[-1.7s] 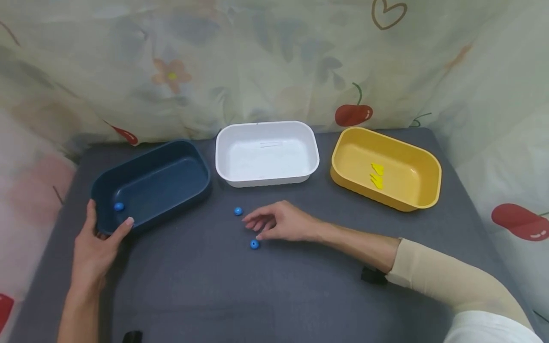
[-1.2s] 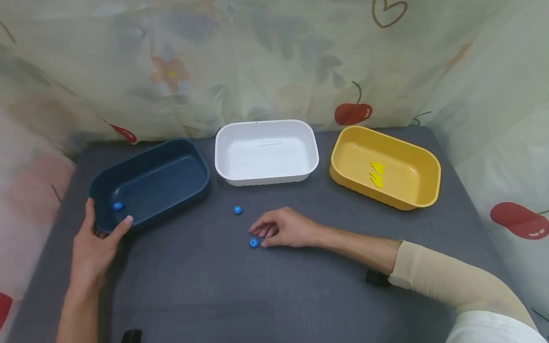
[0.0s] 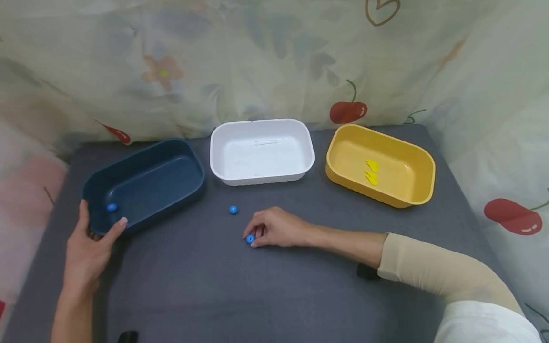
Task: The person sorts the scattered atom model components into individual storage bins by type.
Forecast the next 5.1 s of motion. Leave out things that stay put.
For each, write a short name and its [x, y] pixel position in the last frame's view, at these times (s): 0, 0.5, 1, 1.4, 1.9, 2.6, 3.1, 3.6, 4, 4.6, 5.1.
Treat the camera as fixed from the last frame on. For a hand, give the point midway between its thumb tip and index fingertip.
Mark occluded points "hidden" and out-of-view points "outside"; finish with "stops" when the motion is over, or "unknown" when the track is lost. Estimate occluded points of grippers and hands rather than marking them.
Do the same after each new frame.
small blue atom ball: [250, 239] [235, 227] [208, 209] [187, 191] [157, 174] [131, 175] [132, 177] [138, 181] [141, 184] [136, 183] [118, 190]
right hand: [249, 241] [235, 229] [210, 212] [188, 194] [161, 177] [137, 179] [140, 181] [149, 186] [150, 186] [149, 182] [152, 179]

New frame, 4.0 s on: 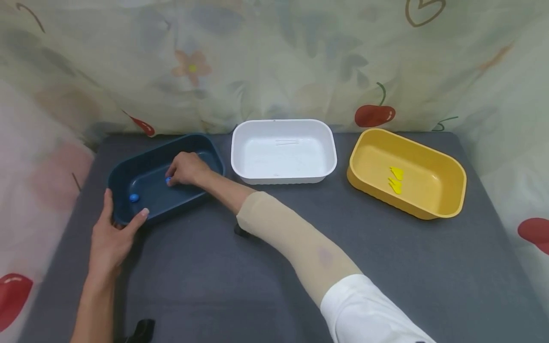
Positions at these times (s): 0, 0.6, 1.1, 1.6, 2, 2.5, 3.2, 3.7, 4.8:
small blue atom ball: [169, 180] [168, 181] [157, 190] stops
right hand: [171, 180] [171, 176] [174, 174] [194, 180] [210, 186] [233, 197] [253, 203] [255, 207] [244, 217]

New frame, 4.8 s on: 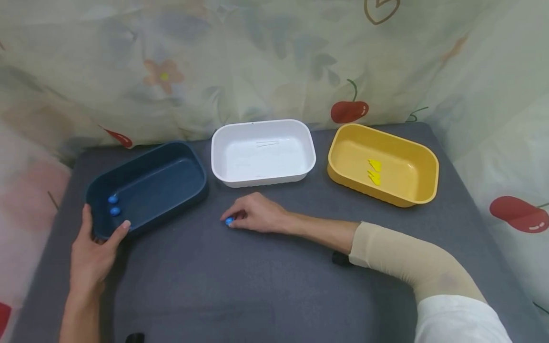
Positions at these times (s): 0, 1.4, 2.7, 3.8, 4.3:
small blue atom ball: [230, 221] [187, 192] [150, 171] [144, 182] [152, 186]
right hand: [228, 220] [186, 194] [152, 173] [147, 183] [155, 186]

